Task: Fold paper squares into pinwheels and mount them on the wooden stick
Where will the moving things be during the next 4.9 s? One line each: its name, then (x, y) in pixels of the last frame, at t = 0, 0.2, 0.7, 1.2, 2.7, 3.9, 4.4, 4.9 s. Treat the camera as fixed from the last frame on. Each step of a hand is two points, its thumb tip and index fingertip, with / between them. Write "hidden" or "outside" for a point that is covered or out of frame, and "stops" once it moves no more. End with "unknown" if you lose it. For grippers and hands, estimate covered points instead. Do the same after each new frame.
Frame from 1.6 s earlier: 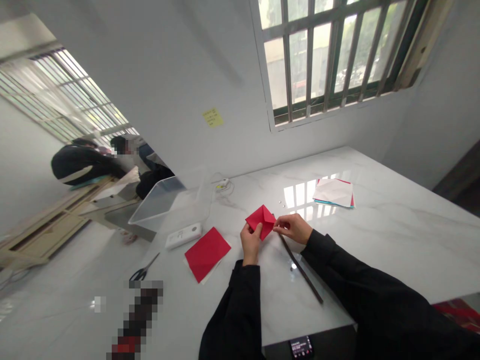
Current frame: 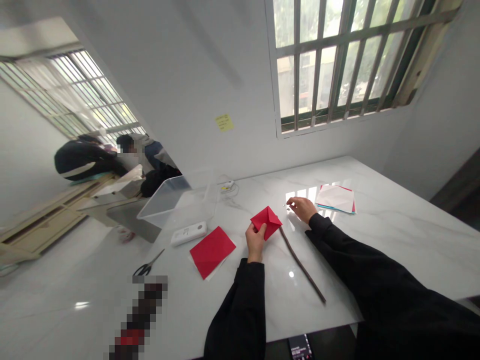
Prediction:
red paper square: (267, 222) (267, 221) (274, 223) (279, 224) (270, 223) (281, 216) (279, 218) (275, 219)
left hand: (265, 223)/(262, 221) (266, 223)/(263, 221) (274, 224)/(263, 215) (281, 230)/(254, 210) (266, 225)/(262, 216) (271, 224)/(267, 219) (265, 223)/(261, 217) (262, 221)/(259, 213)
right hand: (293, 206)/(288, 206) (295, 205)/(292, 205) (280, 230)/(282, 206) (289, 217)/(287, 205) (286, 228)/(277, 220) (294, 207)/(290, 207) (292, 210)/(293, 207) (290, 213)/(289, 208)

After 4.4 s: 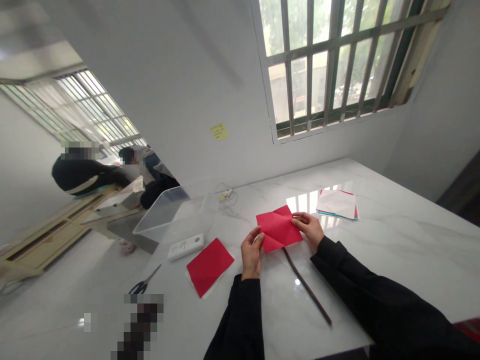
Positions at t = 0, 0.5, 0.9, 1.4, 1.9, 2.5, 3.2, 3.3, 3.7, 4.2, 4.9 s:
red paper square: (279, 228) (274, 229) (260, 238) (253, 262) (248, 262) (179, 248) (213, 261) (213, 260) (208, 267) stops
left hand: (265, 234)/(260, 227) (261, 233)/(258, 223) (232, 233)/(233, 223) (235, 259)/(220, 251) (238, 279)/(235, 285) (193, 262)/(192, 257) (223, 274)/(223, 258) (223, 273)/(223, 258) (228, 268)/(224, 252) (264, 233)/(266, 234) (259, 233)/(261, 234)
right hand: (292, 220)/(293, 216) (290, 223)/(288, 216) (288, 226)/(285, 221) (284, 230)/(282, 227) (281, 236)/(279, 233) (282, 239)/(279, 236) (281, 241)/(279, 238) (281, 242)/(279, 238) (281, 241)/(278, 239) (295, 217)/(291, 216) (328, 206)/(328, 200)

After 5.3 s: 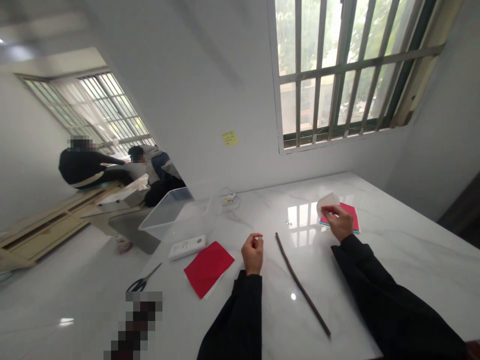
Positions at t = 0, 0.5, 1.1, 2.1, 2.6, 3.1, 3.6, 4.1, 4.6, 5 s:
white paper square: (329, 204) (283, 240) (280, 242) stops
left hand: (261, 237)/(262, 237) (272, 239)/(265, 228) (272, 240)/(265, 232) (272, 240)/(269, 233) (274, 241)/(270, 234) stops
right hand: (323, 211)/(322, 209) (295, 224)/(283, 227) (289, 233)/(290, 235) (292, 229)/(289, 237) (284, 242)/(285, 239) (285, 241)/(282, 237) (283, 243)/(281, 245) stops

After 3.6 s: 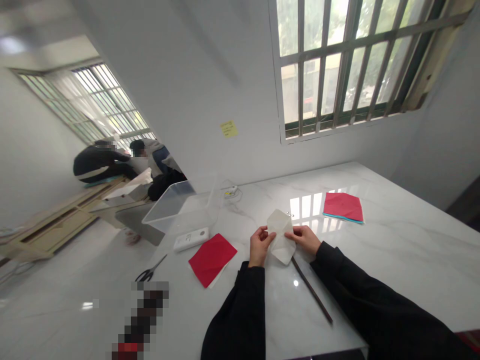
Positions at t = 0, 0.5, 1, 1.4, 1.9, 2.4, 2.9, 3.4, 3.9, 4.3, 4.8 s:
white paper square: (281, 237) (281, 236) (281, 237) (281, 237) (283, 238) (285, 240) (292, 225) (292, 224) (291, 224) (289, 226) (288, 227)
left hand: (276, 232)/(271, 228) (276, 233)/(271, 229) (277, 233)/(271, 229) (277, 233)/(272, 229) (279, 234)/(273, 230) (281, 236)/(277, 232) (281, 238)/(276, 226) (284, 239)/(281, 237) (287, 240)/(283, 234) (288, 239)/(284, 239) (287, 237)/(275, 220)
right hand: (285, 234)/(283, 236) (285, 234)/(283, 237) (285, 234)/(283, 237) (285, 235)/(284, 238) (284, 236)/(284, 240) (284, 237)/(284, 240) (291, 223)/(290, 226) (290, 226)/(288, 228) (289, 228)/(287, 230) (287, 232)/(286, 234) (286, 234)/(284, 233)

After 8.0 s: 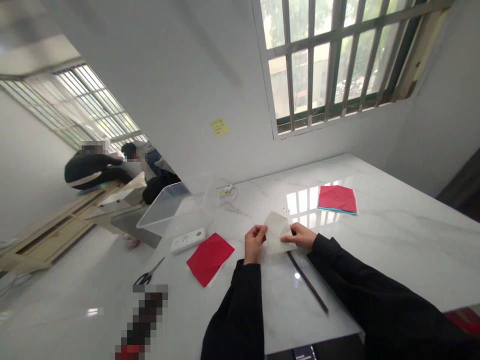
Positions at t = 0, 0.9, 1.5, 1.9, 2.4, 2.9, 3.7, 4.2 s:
left hand: (267, 226)/(266, 230) (271, 229)/(271, 227) (278, 232)/(277, 225) (278, 233)/(275, 226) (279, 232)/(276, 226) (280, 235)/(276, 225) (275, 228)/(273, 225) (278, 230)/(274, 227)
right hand: (281, 240)/(279, 240) (281, 238)/(278, 237) (280, 237)/(279, 238) (283, 220)/(286, 231) (282, 224)/(290, 231) (284, 222)/(284, 226) (281, 228)/(286, 231) (280, 230)/(283, 233)

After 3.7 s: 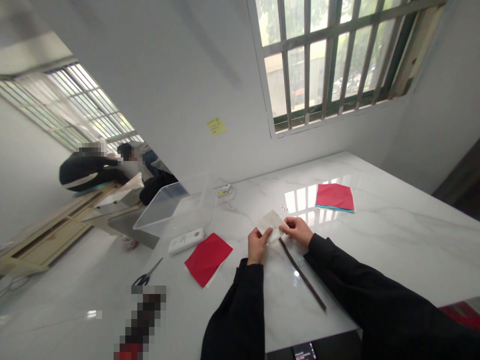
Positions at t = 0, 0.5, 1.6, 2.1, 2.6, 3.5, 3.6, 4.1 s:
right hand: (279, 227)/(284, 230) (278, 230)/(281, 233) (278, 229)/(280, 232) (282, 212)/(282, 213) (277, 216)/(279, 222) (284, 208)/(284, 211) (283, 207)/(284, 210) (283, 218)/(286, 219)

